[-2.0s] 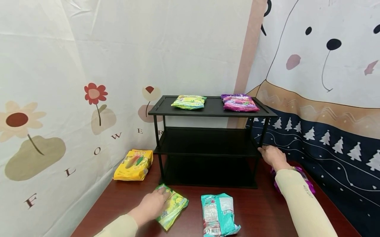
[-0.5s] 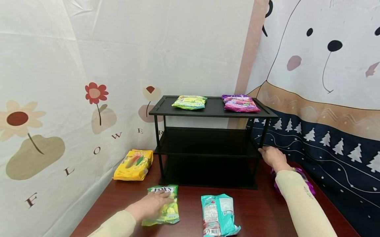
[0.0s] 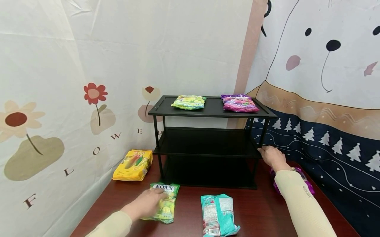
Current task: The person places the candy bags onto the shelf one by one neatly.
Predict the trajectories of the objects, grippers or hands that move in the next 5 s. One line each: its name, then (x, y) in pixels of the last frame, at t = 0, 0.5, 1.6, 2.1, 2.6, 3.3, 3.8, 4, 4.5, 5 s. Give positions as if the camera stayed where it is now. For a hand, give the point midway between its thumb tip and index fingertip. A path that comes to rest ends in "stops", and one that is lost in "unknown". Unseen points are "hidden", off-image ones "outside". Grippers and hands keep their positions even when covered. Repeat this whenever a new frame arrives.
left hand: (157, 203) (151, 195) (147, 197) (149, 199) (149, 197) (147, 199) (148, 196) (149, 193) (152, 189) (156, 186)

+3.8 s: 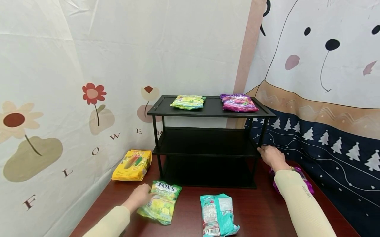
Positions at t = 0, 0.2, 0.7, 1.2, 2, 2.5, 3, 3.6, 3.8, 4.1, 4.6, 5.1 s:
green Fox's candy bag: (160, 202) (161, 202) (163, 200) (165, 197) (174, 186) (177, 175) (180, 163) (184, 146) (185, 144) (184, 147) stops
left hand: (147, 196) (149, 193) (151, 189) (156, 186) (163, 174) (166, 162) (168, 151) (168, 137) (168, 136) (168, 136) (174, 141) (181, 151)

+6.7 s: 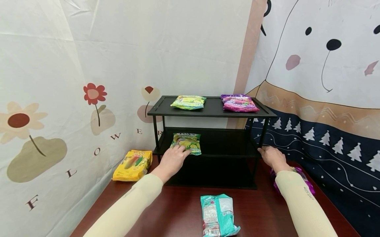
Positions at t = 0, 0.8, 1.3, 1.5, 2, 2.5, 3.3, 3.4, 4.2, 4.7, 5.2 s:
left hand: (183, 153) (188, 152) (187, 152) (184, 150) (170, 143) (158, 144) (153, 146) stops
right hand: (255, 151) (255, 151) (255, 151) (255, 151) (255, 151) (255, 151) (255, 149) (255, 150) (251, 165) (217, 199) (204, 231)

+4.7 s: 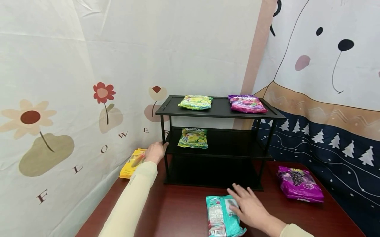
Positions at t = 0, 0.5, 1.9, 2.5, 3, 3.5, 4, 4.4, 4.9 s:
teal Fox's candy bag: (224, 216) (224, 215) (230, 193) (235, 192) (237, 194) (238, 199) (236, 203) stops
right hand: (224, 199) (210, 231) (222, 186) (233, 180) (238, 183) (245, 184) (235, 191) (236, 200) (236, 204)

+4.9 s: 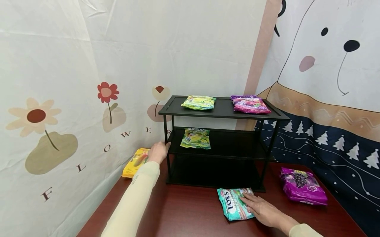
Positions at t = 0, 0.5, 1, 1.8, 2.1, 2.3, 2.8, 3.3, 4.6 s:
right hand: (238, 205) (236, 207) (232, 210) (228, 209) (225, 207) (223, 205) (219, 215) (215, 214) (241, 200)

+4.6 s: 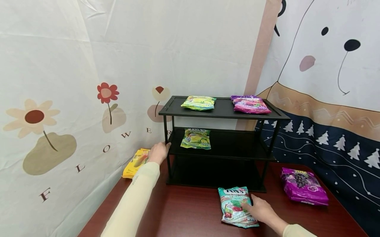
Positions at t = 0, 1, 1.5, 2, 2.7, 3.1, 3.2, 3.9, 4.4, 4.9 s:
teal Fox's candy bag: (237, 207) (233, 209) (231, 206) (230, 197) (230, 186) (230, 180) (231, 178) (232, 174) (236, 163) (242, 151)
right hand: (241, 200) (240, 205) (236, 202) (232, 192) (233, 181) (236, 175) (236, 173) (236, 166) (241, 156) (248, 145)

